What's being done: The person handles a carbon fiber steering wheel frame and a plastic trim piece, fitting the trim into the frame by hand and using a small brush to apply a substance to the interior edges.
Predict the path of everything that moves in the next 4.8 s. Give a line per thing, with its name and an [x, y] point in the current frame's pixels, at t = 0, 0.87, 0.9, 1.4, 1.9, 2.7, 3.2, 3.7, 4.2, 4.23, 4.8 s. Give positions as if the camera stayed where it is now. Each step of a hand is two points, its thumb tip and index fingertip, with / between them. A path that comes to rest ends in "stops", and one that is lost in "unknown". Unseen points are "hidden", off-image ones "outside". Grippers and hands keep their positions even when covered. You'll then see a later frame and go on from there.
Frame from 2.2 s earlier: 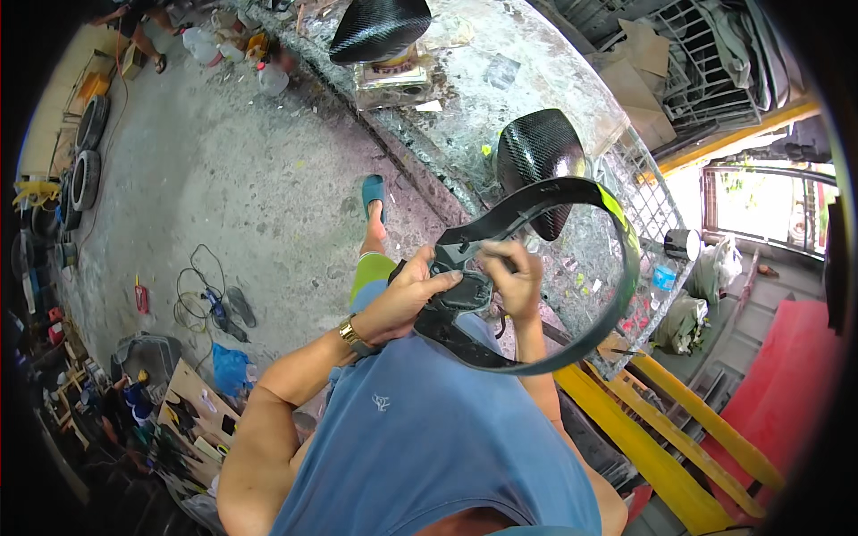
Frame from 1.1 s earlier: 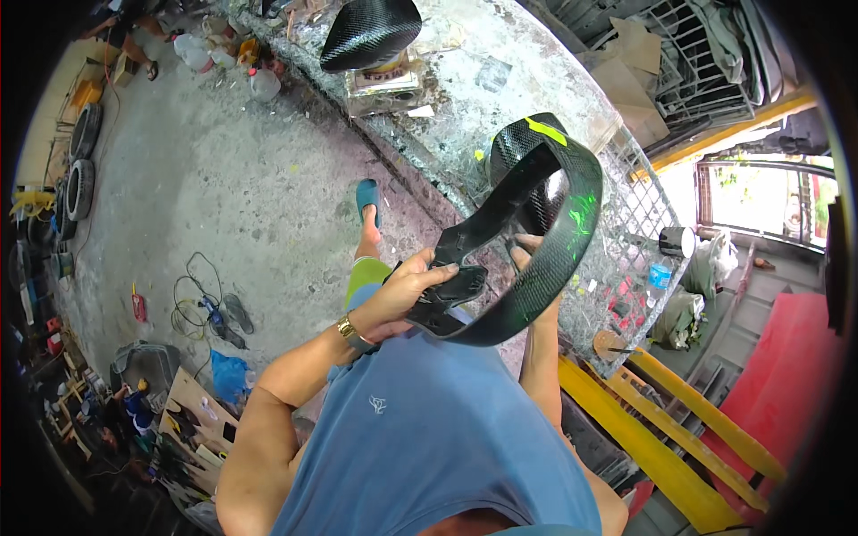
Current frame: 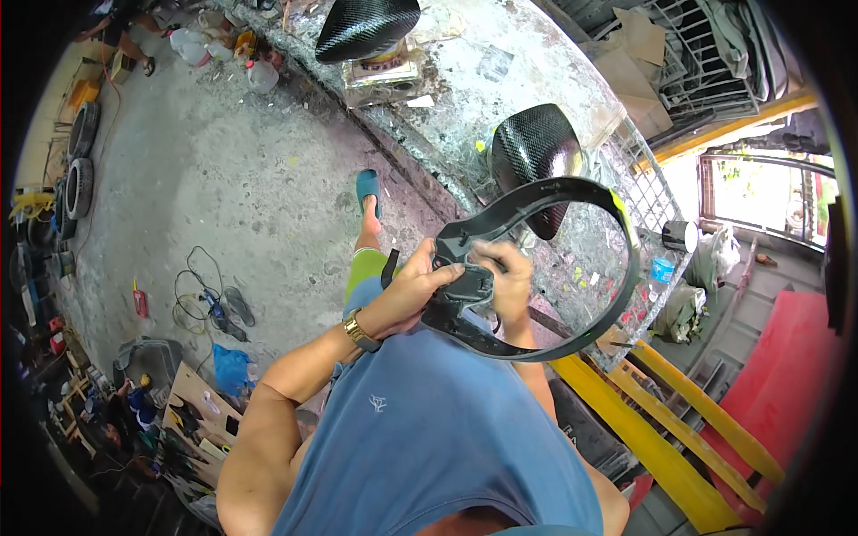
ring-shaped carbon fiber frame: [531, 269] [529, 275] [529, 274] [531, 268] [529, 284] [428, 196] [371, 197] [355, 204] [377, 218] [374, 217] [397, 218]
small folded dark sandpaper: [493, 263] [493, 263] [501, 258] [505, 254] [524, 263] [539, 262] [475, 300] [485, 279] [463, 266] [461, 265] [477, 278]
left hand: [461, 269]/[461, 247] [463, 264]/[462, 245] [462, 264]/[462, 245] [459, 263]/[461, 240] [458, 267]/[458, 246] [422, 256]/[440, 257] [399, 264]/[410, 275] [393, 264]/[428, 282] [379, 271]/[400, 282] [379, 269]/[397, 279] [348, 298]/[350, 306]
right hand: [480, 252]/[479, 243] [485, 249]/[485, 238] [489, 248]/[489, 236] [482, 250]/[482, 240] [506, 253]/[511, 242] [522, 265]/[526, 238] [483, 304]/[461, 270] [485, 267]/[473, 256] [465, 254]/[449, 247] [465, 254]/[449, 247] [485, 268]/[472, 260]

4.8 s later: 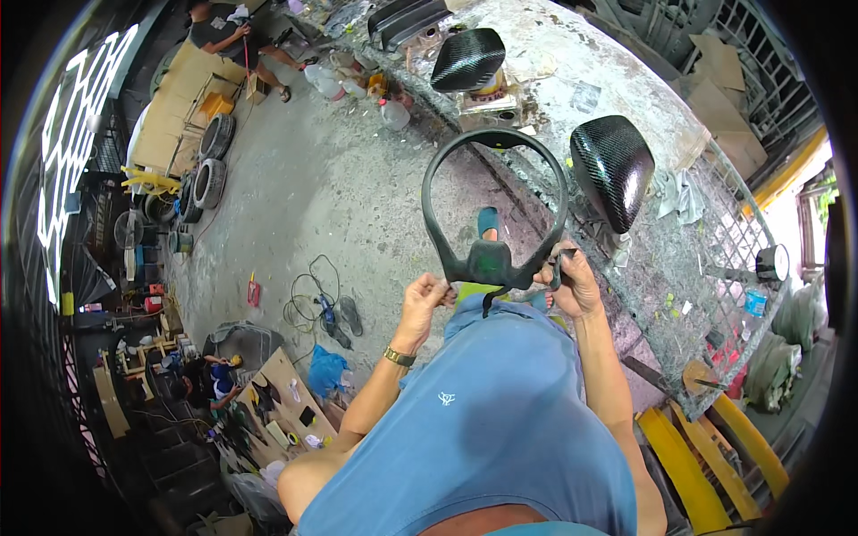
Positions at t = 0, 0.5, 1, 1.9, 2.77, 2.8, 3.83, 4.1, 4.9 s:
ring-shaped carbon fiber frame: [495, 210] [501, 223] [536, 286] [708, 352] [667, 305] [667, 304] [709, 350] [712, 351] [715, 324]
small folded dark sandpaper: [559, 268] [561, 301] [592, 370] [706, 377] [662, 372] [661, 372] [683, 366] [686, 374] [695, 373]
left hand: [447, 280]/[447, 289] [439, 291]/[439, 260] [472, 321]/[440, 274] [661, 381]/[682, 356] [644, 312]/[650, 272] [643, 312]/[648, 271] [685, 381]/[715, 386] [692, 385]/[720, 395] [689, 350]/[714, 307]
right hand: [566, 258]/[556, 252] [566, 295]/[559, 290] [577, 376]/[579, 358] [698, 383]/[719, 356] [657, 374]/[659, 365] [659, 374]/[660, 366] [682, 382]/[684, 373] [685, 369]/[701, 335] [675, 373]/[684, 358]

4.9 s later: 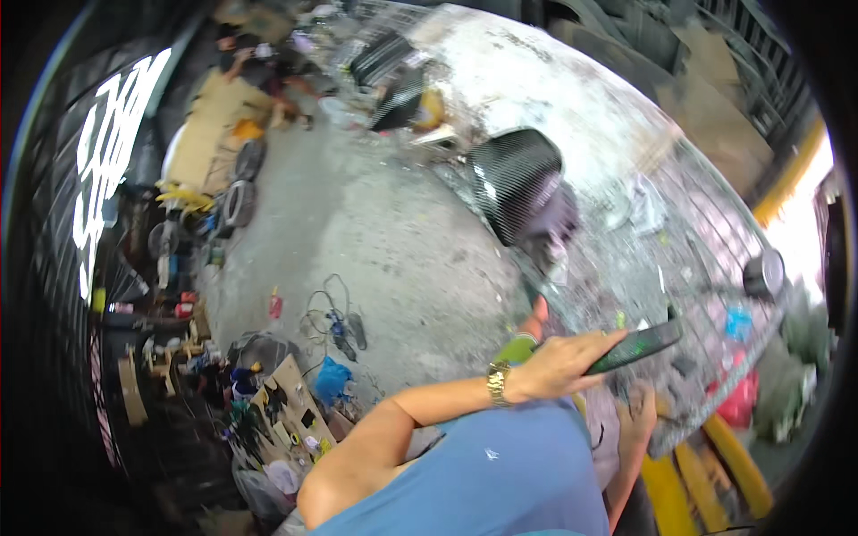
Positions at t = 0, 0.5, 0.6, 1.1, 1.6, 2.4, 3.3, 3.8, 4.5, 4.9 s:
ring-shaped carbon fiber frame: [633, 348] [613, 358] [606, 362] [624, 395] [628, 397] [636, 400] [637, 395] [640, 407] [642, 405] [641, 400]
small folded dark sandpaper: [633, 404] [643, 404] [645, 404] [633, 420] [602, 418] [604, 420] [604, 420] hidden hidden hidden
left hand: [600, 377]/[625, 328] [591, 370]/[591, 318] [589, 371]/[591, 320] [594, 409]/[615, 365] [596, 409]/[616, 367] [605, 417]/[625, 369] [607, 412]/[630, 364] [607, 422]/[632, 375] [608, 413]/[635, 374] [608, 406]/[633, 365]
right hand: [618, 401]/[630, 385] [634, 409]/[643, 393] [634, 412]/[642, 397] [617, 427]/[622, 408] [601, 432]/[602, 418] [605, 437]/[602, 424] [601, 434]/[601, 419] [622, 437]/[624, 421] [633, 436]/[640, 414] [630, 433]/[638, 411]

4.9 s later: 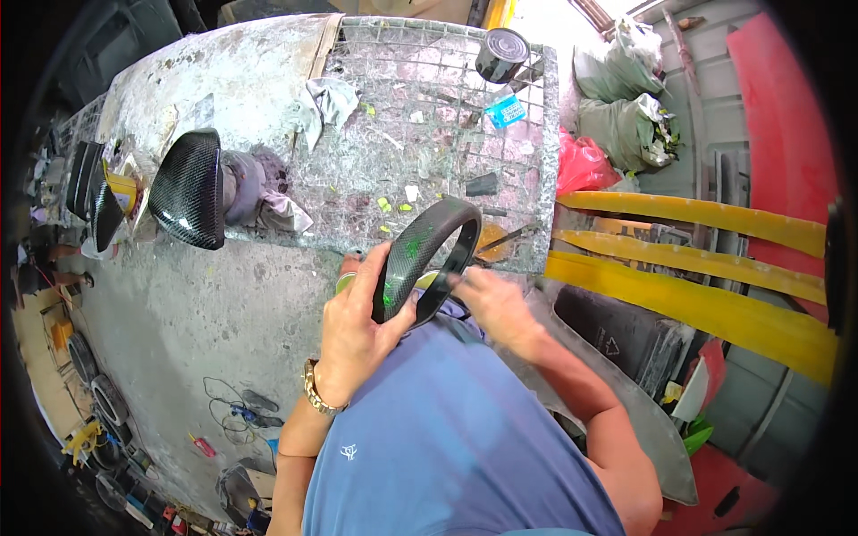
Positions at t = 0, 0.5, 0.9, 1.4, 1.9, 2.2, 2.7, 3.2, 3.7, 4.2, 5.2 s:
ring-shaped carbon fiber frame: [428, 261] [415, 267] [420, 276] [416, 286] [437, 290] [438, 295] [349, 280] [370, 254] [373, 242] [366, 238] [368, 234]
small folded dark sandpaper: hidden hidden hidden [439, 306] [439, 336] [451, 332] [473, 324] [487, 322] [476, 323] [458, 298] [421, 244]
left hand: [403, 294]/[381, 241] [395, 295]/[372, 244] [400, 302]/[380, 251] [402, 311]/[375, 263] [419, 322]/[397, 275] [421, 330]/[395, 279] [318, 310]/[273, 276] [312, 262]/[291, 242] [309, 237]/[304, 244] [303, 244]/[294, 244] [305, 235]/[295, 231]
right hand: [478, 285]/[463, 263] [471, 282]/[459, 262] [477, 289]/[456, 271] [458, 306]/[445, 292] [457, 328]/[444, 320] [454, 331]/[438, 323] [476, 317]/[451, 292] [488, 326]/[461, 284] [480, 328]/[464, 304] [424, 258]/[430, 245] [441, 277]/[440, 258]

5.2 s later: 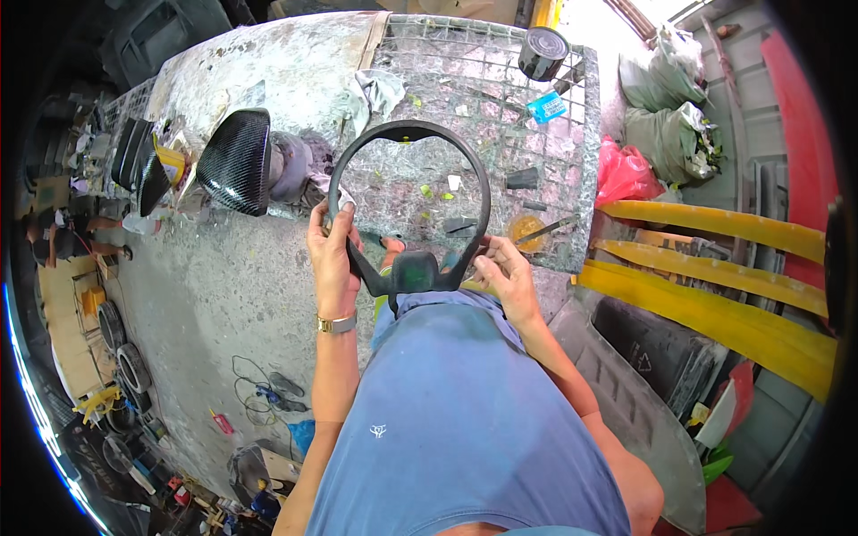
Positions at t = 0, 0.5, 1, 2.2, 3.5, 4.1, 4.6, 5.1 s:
ring-shaped carbon fiber frame: [409, 209] [417, 216] [413, 198] [505, 312] [491, 319] [495, 325] [496, 321] [476, 306]
left hand: [348, 204]/[339, 201] [358, 207]/[353, 214] [349, 221]/[334, 208] [464, 355]/[461, 372] [454, 367]/[450, 383] [455, 368]/[452, 386] [458, 363]/[446, 379] [443, 353]/[428, 362]
right hand: [478, 259]/[478, 242] [488, 244]/[488, 253] [518, 232]/[482, 222] [464, 243]/[459, 241] [460, 275]/[459, 288] [470, 283]/[458, 288] [466, 280]/[447, 278] [443, 295]/[431, 262]

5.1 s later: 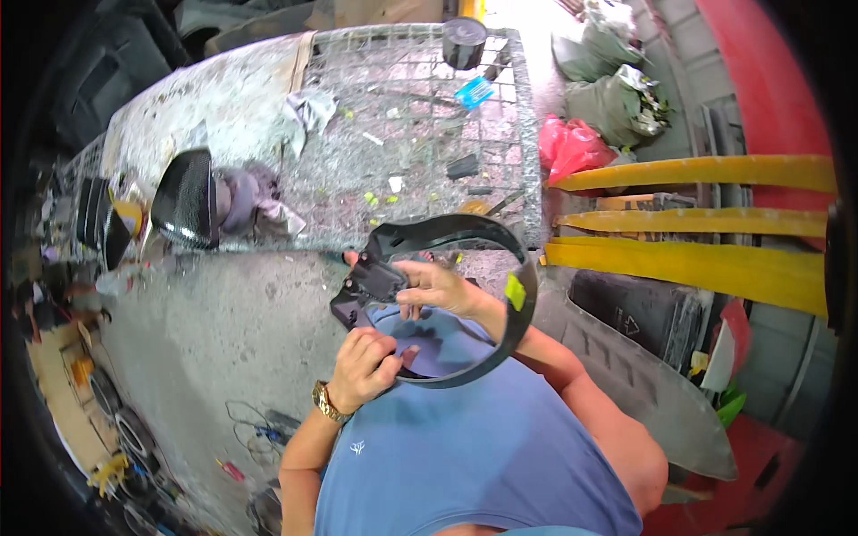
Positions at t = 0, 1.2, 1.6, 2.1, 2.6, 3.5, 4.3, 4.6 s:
ring-shaped carbon fiber frame: [436, 300] [330, 267] [340, 270] [353, 276] [352, 272] [360, 283] [354, 266] [356, 265]
left hand: [411, 352]/[395, 363] [239, 316]/[242, 305] [264, 343]/[276, 349] [308, 295]/[302, 282] [311, 287]/[310, 278] [318, 295]/[321, 298] [312, 286]/[302, 273] [313, 282]/[308, 272]
right hand: [401, 296]/[385, 266] [399, 253]/[395, 251] [400, 243]/[403, 252] [398, 246]/[406, 233] [398, 307]/[417, 220] [435, 302]/[392, 302] [469, 247]/[466, 241] [456, 260]/[451, 251]

